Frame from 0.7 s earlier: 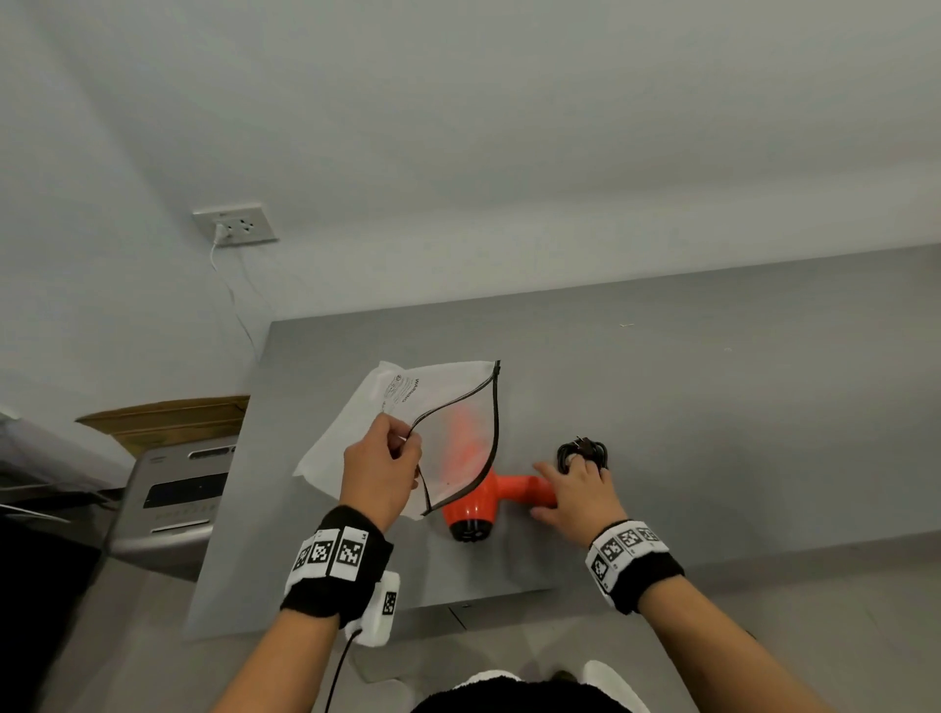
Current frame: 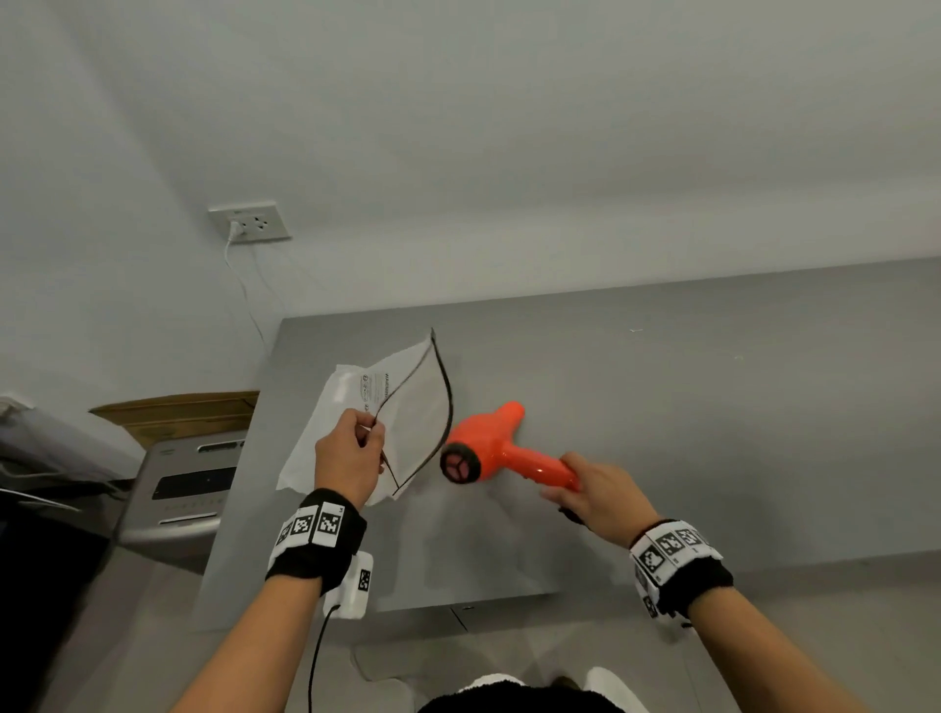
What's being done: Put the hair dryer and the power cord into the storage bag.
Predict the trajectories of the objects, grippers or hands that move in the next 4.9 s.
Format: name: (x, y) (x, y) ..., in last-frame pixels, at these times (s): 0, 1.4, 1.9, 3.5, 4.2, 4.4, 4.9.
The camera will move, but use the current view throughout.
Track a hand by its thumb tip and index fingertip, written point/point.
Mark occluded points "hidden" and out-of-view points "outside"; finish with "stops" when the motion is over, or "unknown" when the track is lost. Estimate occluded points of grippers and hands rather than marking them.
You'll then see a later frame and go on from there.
translucent zip storage bag: (373, 420) (459, 420) (419, 437) (504, 441) (501, 422) (503, 428) (510, 427)
orange hair dryer: (497, 447) (501, 413) (444, 423) (488, 447) (500, 465) (506, 468) (485, 486)
coiled black power cord: (570, 513) (547, 521) (526, 548) (540, 501) (551, 418) (550, 419) hidden
left hand: (378, 424)/(376, 428) (513, 479)/(511, 481) (528, 434)/(505, 413) (544, 355)/(537, 362) (391, 363)/(401, 367) (386, 380)/(393, 379) (393, 384)/(399, 387)
right hand: (543, 489)/(564, 480) (540, 437)/(546, 466) (516, 467)/(518, 489) (534, 463)/(522, 457) (558, 371)/(561, 380) (554, 366)/(554, 374) (406, 398)/(414, 381)

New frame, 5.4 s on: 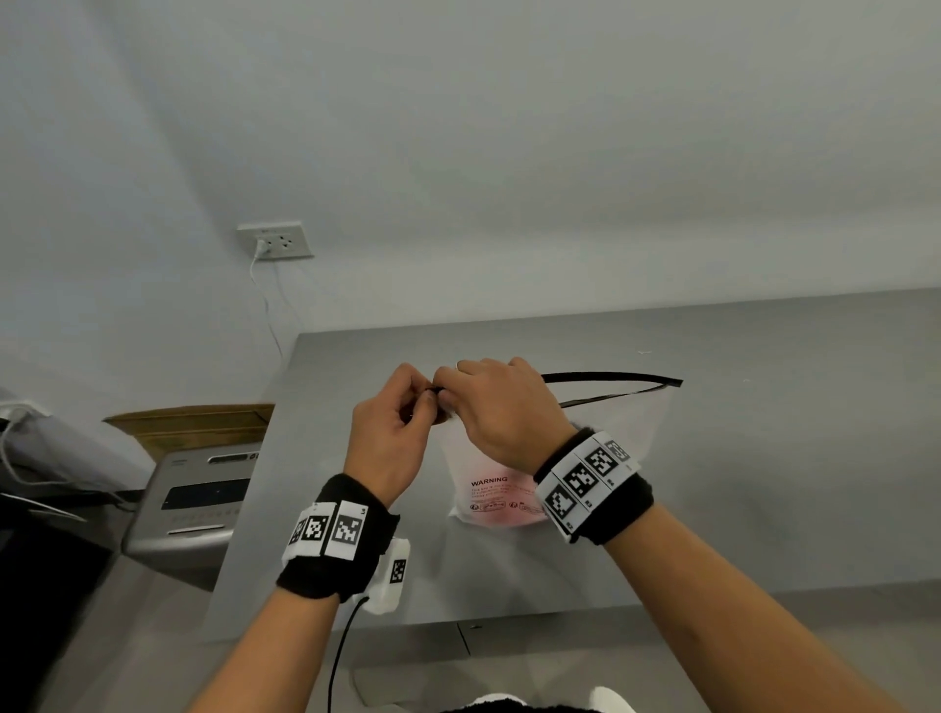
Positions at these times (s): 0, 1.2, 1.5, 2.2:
translucent zip storage bag: (532, 448) (523, 447) (497, 461) (523, 500)
orange hair dryer: (507, 500) (519, 490) (506, 491) (486, 499)
coiled black power cord: hidden (561, 437) (568, 453) (582, 482)
left hand: (426, 394)/(430, 402) (409, 390)/(414, 400) (420, 395)/(425, 402) (478, 497)/(485, 465)
right hand: (449, 392)/(452, 401) (585, 411)/(584, 374) (502, 445)/(508, 443) (569, 486)/(562, 486)

